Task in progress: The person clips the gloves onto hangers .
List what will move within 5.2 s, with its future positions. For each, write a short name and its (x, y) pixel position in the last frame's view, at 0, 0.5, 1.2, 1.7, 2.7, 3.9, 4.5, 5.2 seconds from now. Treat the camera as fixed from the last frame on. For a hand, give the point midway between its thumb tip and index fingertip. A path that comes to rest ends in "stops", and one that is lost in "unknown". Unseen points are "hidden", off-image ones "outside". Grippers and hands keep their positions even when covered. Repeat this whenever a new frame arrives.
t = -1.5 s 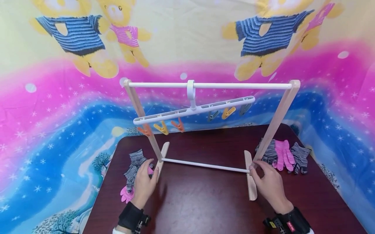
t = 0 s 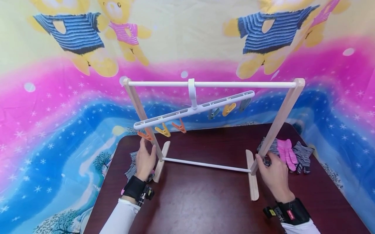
left hand: (152, 140) (154, 139) (156, 141) (156, 143) (155, 147) (154, 155) stops
right hand: (263, 155) (262, 155) (262, 157) (262, 157) (262, 151) (260, 147) stops

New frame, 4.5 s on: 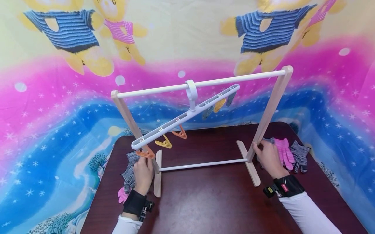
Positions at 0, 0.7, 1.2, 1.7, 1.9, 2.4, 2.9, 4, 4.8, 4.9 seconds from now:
left hand: (151, 156) (150, 155) (152, 156) (151, 161) (152, 164) (153, 171) (156, 175) (148, 177) (134, 176) (133, 175)
right hand: (257, 145) (257, 145) (256, 147) (258, 151) (258, 154) (254, 160) (244, 165) (220, 177) (207, 184) (206, 185)

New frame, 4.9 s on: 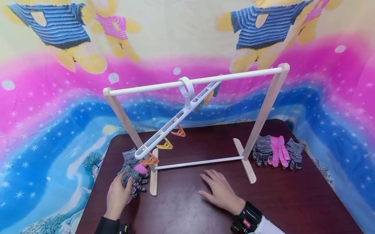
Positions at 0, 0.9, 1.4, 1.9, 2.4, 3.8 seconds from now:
grey striped knit glove: (132, 178) (131, 179) (132, 181) (133, 180) (131, 182) (121, 173)
left hand: (129, 175) (126, 168) (128, 169) (129, 172) (126, 175) (118, 161)
right hand: (202, 184) (191, 186) (192, 186) (189, 187) (185, 186) (183, 183)

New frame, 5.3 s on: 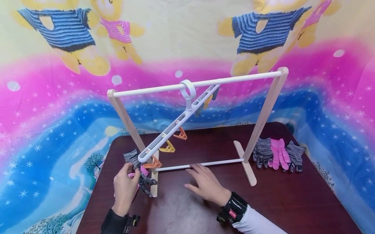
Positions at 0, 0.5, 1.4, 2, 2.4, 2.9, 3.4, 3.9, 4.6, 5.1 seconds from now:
grey striped knit glove: (142, 178) (147, 184) (153, 185) (157, 183) (158, 180) (158, 181) (157, 185) stops
left hand: (137, 168) (143, 172) (149, 174) (153, 172) (154, 169) (154, 169) stops
right hand: (187, 178) (188, 176) (187, 174) (179, 173) (170, 172) (162, 169) (156, 166) (152, 164) (147, 164) (149, 162)

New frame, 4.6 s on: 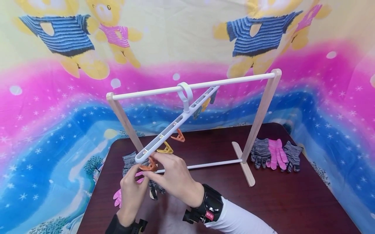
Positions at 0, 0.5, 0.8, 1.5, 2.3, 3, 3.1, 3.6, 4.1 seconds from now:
white hanger with colored clips: (186, 114) (185, 114) (185, 114) (186, 113) (188, 109) stops
grey striped knit glove: (154, 187) (154, 187) (154, 187) (150, 184) (149, 180) stops
right hand: (146, 165) (147, 163) (146, 163) (144, 160) (146, 155) (148, 149) (148, 149) stops

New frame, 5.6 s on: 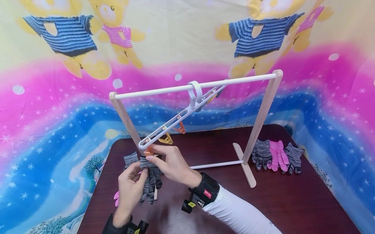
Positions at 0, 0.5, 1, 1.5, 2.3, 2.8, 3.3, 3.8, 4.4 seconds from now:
grey striped knit glove: (151, 178) (150, 178) (149, 177) (148, 174) (147, 168) (151, 167) (160, 164) stops
right hand: (146, 154) (145, 153) (145, 154) (146, 153) (156, 154) (161, 158) (168, 157) (176, 159) (185, 164)

